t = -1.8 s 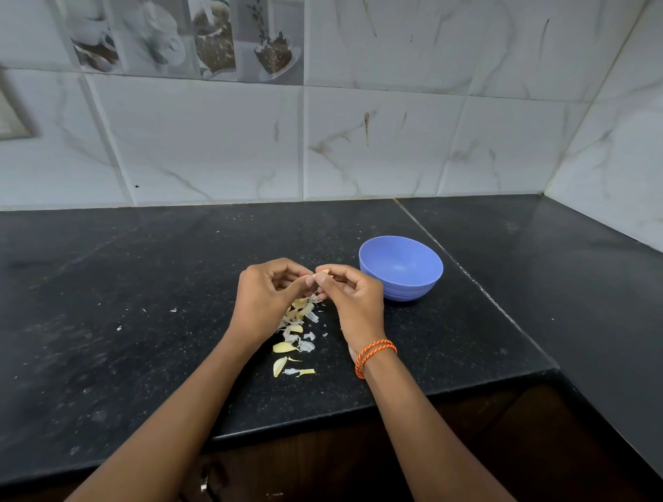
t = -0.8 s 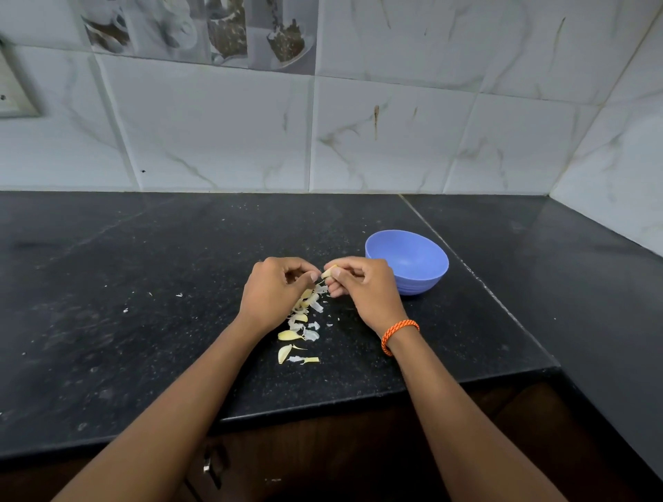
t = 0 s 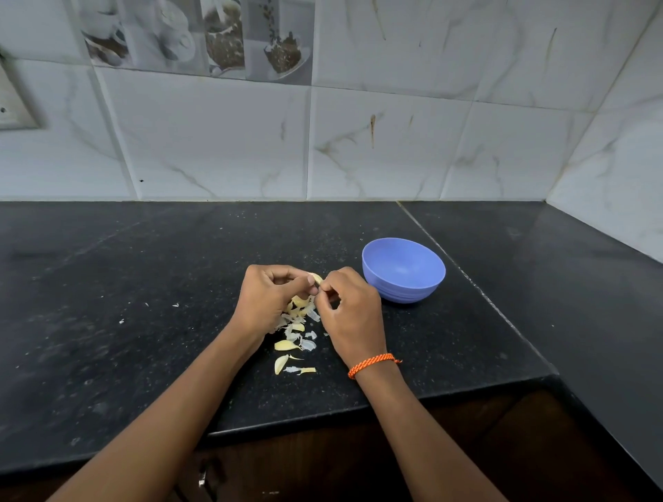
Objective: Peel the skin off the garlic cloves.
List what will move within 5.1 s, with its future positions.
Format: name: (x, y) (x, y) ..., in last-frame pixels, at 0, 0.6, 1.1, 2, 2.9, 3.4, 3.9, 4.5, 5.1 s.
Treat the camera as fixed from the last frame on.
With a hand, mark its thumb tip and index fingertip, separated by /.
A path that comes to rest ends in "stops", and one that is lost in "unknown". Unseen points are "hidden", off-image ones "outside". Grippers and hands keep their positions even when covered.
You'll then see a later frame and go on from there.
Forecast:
right hand: (323, 290)/(327, 295) (318, 296)/(323, 300) (338, 285)/(328, 288) (326, 280)/(326, 277) (330, 278)/(324, 275) (332, 278)/(326, 274) (322, 283)/(321, 274) stops

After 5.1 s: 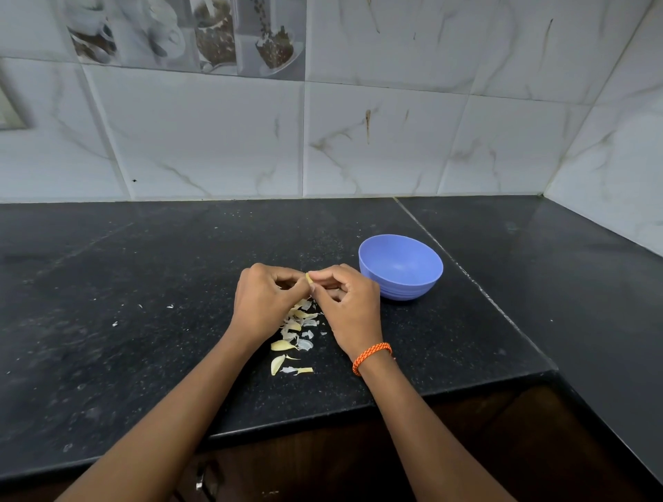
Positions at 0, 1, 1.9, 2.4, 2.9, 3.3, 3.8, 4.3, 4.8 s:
left hand: (308, 278)/(315, 283) (301, 272)/(300, 296) (298, 287)/(305, 296) (250, 260)/(265, 254) (249, 262)/(262, 257) (248, 261)/(260, 256) (268, 265)/(281, 268) (277, 279)/(286, 279) (276, 276)/(281, 284)
right hand: (315, 285)/(313, 275) (329, 281)/(318, 279) (331, 301)/(324, 315) (337, 288)/(319, 294) (243, 312)/(259, 315) (254, 293)/(259, 297) (315, 270)/(317, 282) (311, 277)/(303, 279) (287, 295)/(291, 291)

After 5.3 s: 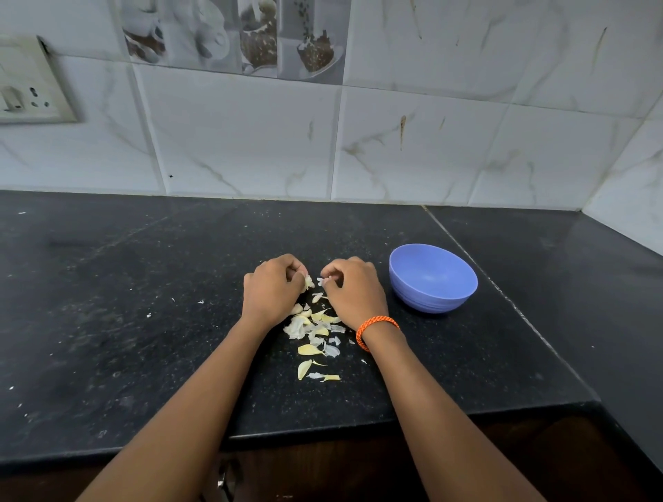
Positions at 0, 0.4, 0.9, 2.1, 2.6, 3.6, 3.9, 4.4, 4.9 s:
left hand: (297, 271)/(304, 277) (297, 265)/(307, 268) (319, 268)/(327, 275) (336, 311)/(330, 306) (318, 310)/(323, 307) (335, 289)/(339, 288) (338, 288)/(342, 290) (334, 312)/(335, 308) (329, 287)/(335, 284)
right hand: (326, 277)/(320, 278) (310, 278)/(305, 273) (339, 281)/(338, 285) (342, 293)/(336, 291) (342, 299)/(335, 295) (337, 289)/(341, 288) (342, 297)/(338, 279) (353, 311)/(352, 316) (357, 311)/(358, 317)

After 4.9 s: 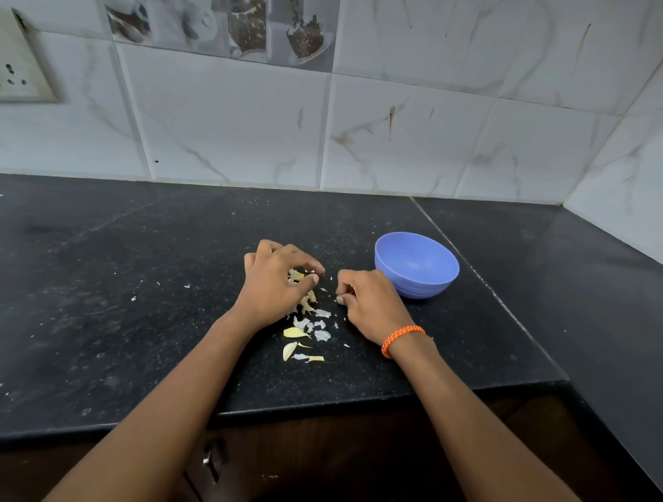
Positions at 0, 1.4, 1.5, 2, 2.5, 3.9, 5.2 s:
left hand: (316, 272)/(321, 270) (337, 277)/(340, 271) (338, 277)/(338, 274) (333, 276)/(337, 280) (329, 277)/(334, 280) (331, 276)/(330, 281) (333, 278)/(331, 286)
right hand: (343, 296)/(344, 301) (342, 276)/(339, 271) (342, 277)/(339, 272) (344, 277)/(336, 286) (344, 278)/(335, 280) (347, 271)/(341, 266) (344, 275)/(337, 266)

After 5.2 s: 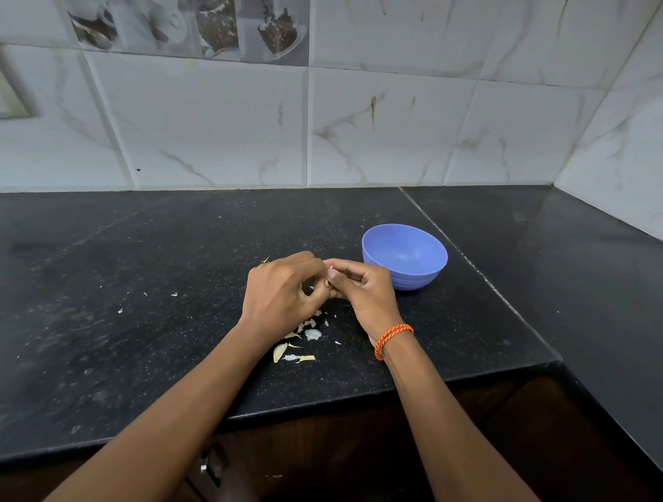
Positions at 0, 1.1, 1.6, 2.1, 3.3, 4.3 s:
garlic clove with pointed tip: (327, 282) (325, 272) (323, 270) stops
left hand: (320, 276)/(318, 284) (301, 270)/(313, 271) (313, 269)/(324, 267) (316, 269)/(321, 271) (317, 270)/(326, 271) (317, 273)/(315, 274)
right hand: (330, 272)/(323, 264) (327, 279)/(324, 255) (328, 278)/(334, 263) (327, 271)/(325, 273) (324, 267)/(329, 276) (327, 272)/(322, 274)

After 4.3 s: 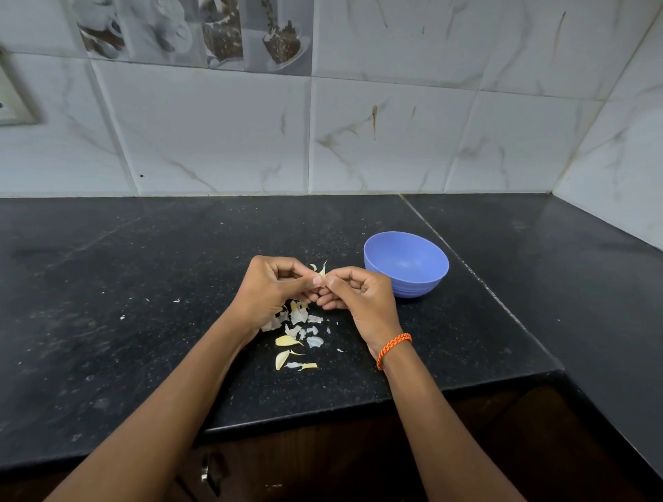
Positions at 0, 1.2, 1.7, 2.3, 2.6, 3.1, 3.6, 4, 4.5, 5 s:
left hand: (319, 280)/(317, 281) (320, 284)/(326, 287) (322, 284)/(327, 287) (306, 271)/(315, 285) (314, 272)/(320, 287) (314, 272)/(315, 274) (308, 269)/(310, 265) (312, 273)/(310, 265) (315, 277)/(313, 270) (316, 284)/(313, 274)
right hand: (329, 280)/(324, 281) (331, 280)/(328, 289) (326, 285)/(331, 292) (323, 287)/(313, 258) (325, 278)/(321, 263) (334, 275)/(327, 279) (332, 281)/(323, 275) (333, 276)/(332, 278) (327, 280)/(325, 282) (334, 272)/(323, 276)

